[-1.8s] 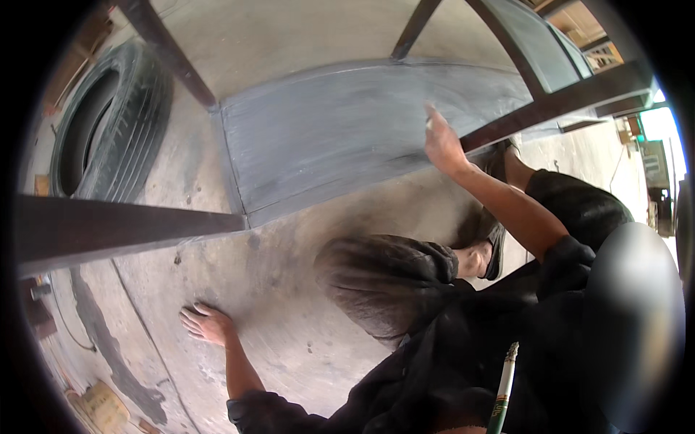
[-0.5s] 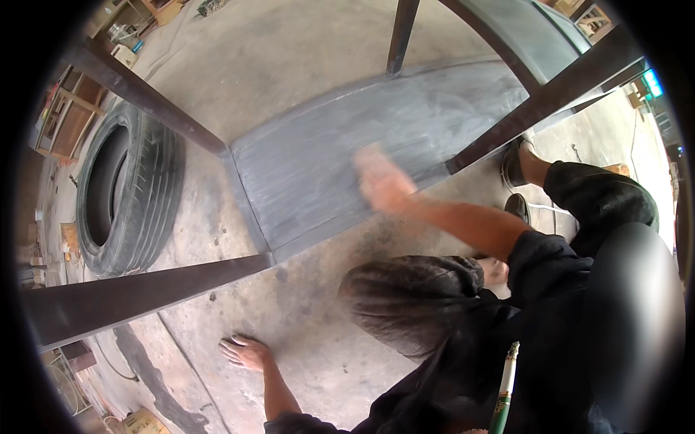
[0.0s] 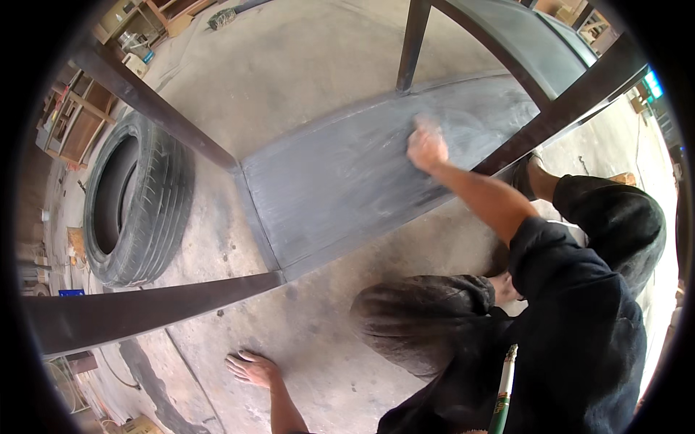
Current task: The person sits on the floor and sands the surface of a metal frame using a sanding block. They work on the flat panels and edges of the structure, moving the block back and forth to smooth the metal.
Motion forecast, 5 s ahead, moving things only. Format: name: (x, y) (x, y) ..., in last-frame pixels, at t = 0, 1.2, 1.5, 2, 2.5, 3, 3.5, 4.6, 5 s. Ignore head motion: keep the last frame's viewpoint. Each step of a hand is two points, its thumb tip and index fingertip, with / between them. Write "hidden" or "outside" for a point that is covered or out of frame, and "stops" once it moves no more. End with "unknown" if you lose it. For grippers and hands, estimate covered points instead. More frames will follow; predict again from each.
small pale sanding block: (425, 127) (415, 121) (346, 164) (408, 147) (435, 158) (461, 265) (535, 243) (386, 200) (393, 199)
left hand: (242, 351)/(228, 357) (242, 353)/(228, 360) (246, 347)/(232, 353) (245, 348)/(230, 354) (243, 341)/(230, 347) (433, 251)/(442, 244) (521, 227)/(517, 212) (394, 206)/(393, 199) (401, 203)/(400, 199)
right hand: (413, 139)/(417, 125) (401, 138)/(405, 131) (357, 178)/(353, 156) (394, 171)/(391, 150) (423, 183)/(417, 163) (488, 277)/(473, 265) (552, 222)/(544, 219) (574, 200)/(561, 199) (576, 201)/(564, 198)

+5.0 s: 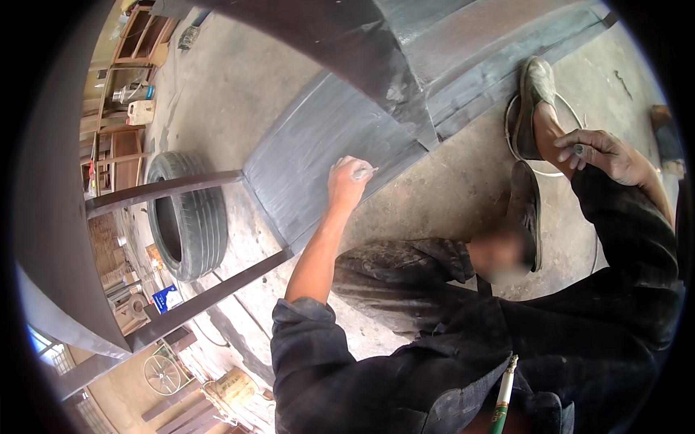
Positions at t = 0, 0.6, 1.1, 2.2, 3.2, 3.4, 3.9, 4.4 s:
small pale sanding block: (362, 170) (386, 152) (408, 132) (352, 197) (378, 180) (374, 193) (413, 167) (372, 190)
left hand: (372, 172)/(369, 168) (388, 157)/(389, 156) (410, 138)/(411, 136) (344, 188)/(332, 178) (392, 194)/(382, 167) (392, 198)/(377, 174) (420, 183)/(407, 159) (384, 204)/(376, 178)
right hand: (578, 155)/(561, 147) (579, 161)/(559, 151) (577, 163)/(559, 150) (569, 156)/(553, 151) (561, 148)/(547, 148) (566, 150)/(550, 148) (560, 161)/(546, 156) (565, 164)/(552, 156)

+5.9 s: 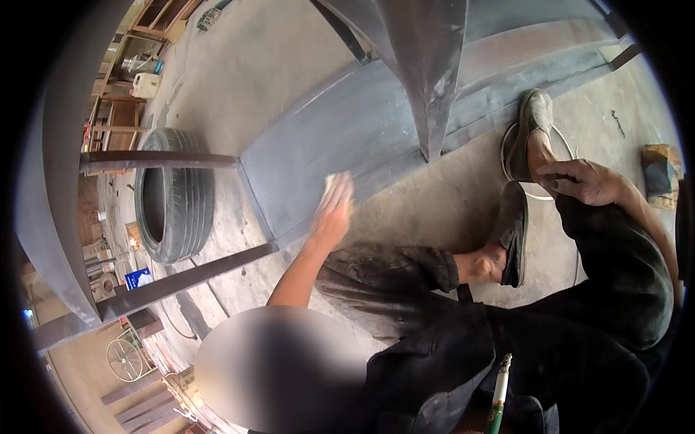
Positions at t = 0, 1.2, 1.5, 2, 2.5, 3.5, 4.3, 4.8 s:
small pale sanding block: (338, 188) (391, 116) (307, 168) (316, 160) (421, 200) (364, 173) (354, 169) (297, 206)
left hand: (352, 194)/(357, 174) (392, 135)/(390, 114) (323, 173)/(306, 159) (328, 172)/(314, 163) (406, 211)/(405, 203) (276, 318)/(266, 321) (278, 320)/(268, 324) (277, 315)/(267, 317)
right hand: (558, 187)/(543, 176) (566, 189)/(550, 177) (564, 196)/(546, 181) (567, 201)/(550, 186) (475, 213)/(454, 185) (379, 188)/(351, 172) (357, 187)/(345, 163) (313, 215)/(301, 199)

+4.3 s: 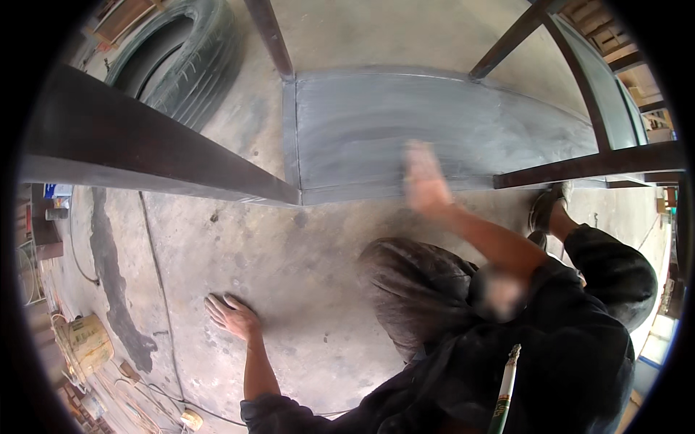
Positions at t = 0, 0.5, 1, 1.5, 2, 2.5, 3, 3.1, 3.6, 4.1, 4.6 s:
small pale sanding block: (420, 159) (335, 164) (352, 152) (378, 107) (415, 80) (298, 110) (302, 119) (311, 97) (342, 90) (320, 99) (321, 110)
right hand: (412, 177)/(414, 150) (352, 183)/(344, 159) (365, 174)/(361, 147) (388, 123)/(385, 104) (406, 91)/(409, 80) (305, 121)/(298, 114) (314, 147)/(299, 137) (317, 137)/(299, 124) (351, 110)/(348, 96) (328, 120)/(323, 100) (327, 136)/(325, 115)

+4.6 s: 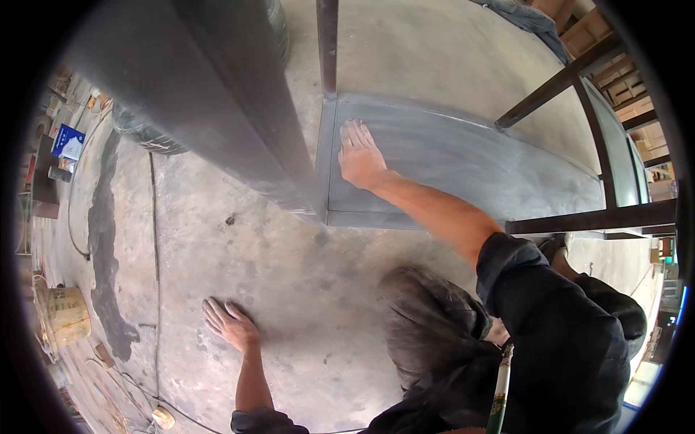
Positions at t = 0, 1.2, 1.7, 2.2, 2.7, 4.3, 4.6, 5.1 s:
small pale sanding block: (354, 132) (495, 182) (436, 179) (393, 181) (384, 195) (383, 158) (518, 163) (486, 123)
right hand: (357, 159)/(357, 139) (487, 176)/(505, 176) (429, 193)/(441, 173) (406, 210)/(392, 185) (394, 219)/(373, 200) (412, 168)/(424, 148) (513, 157)/(520, 157) (475, 124)/(483, 115)

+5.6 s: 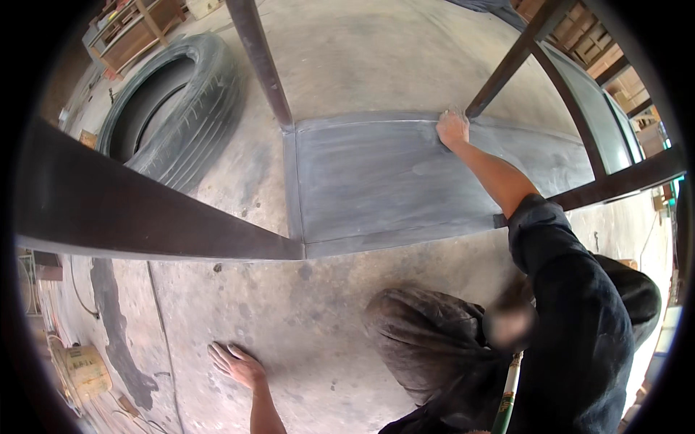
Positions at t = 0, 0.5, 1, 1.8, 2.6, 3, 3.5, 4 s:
small pale sanding block: (452, 116) (379, 126) (470, 117) (382, 130) (623, 249) (606, 321) (573, 312) hidden
right hand: (442, 116)/(447, 114) (367, 145)/(369, 130) (456, 124)/(459, 112) (387, 143)/(388, 128) (616, 261)/(617, 245) (607, 319)/(606, 321) (573, 315)/(580, 312) (583, 300)/(585, 297)

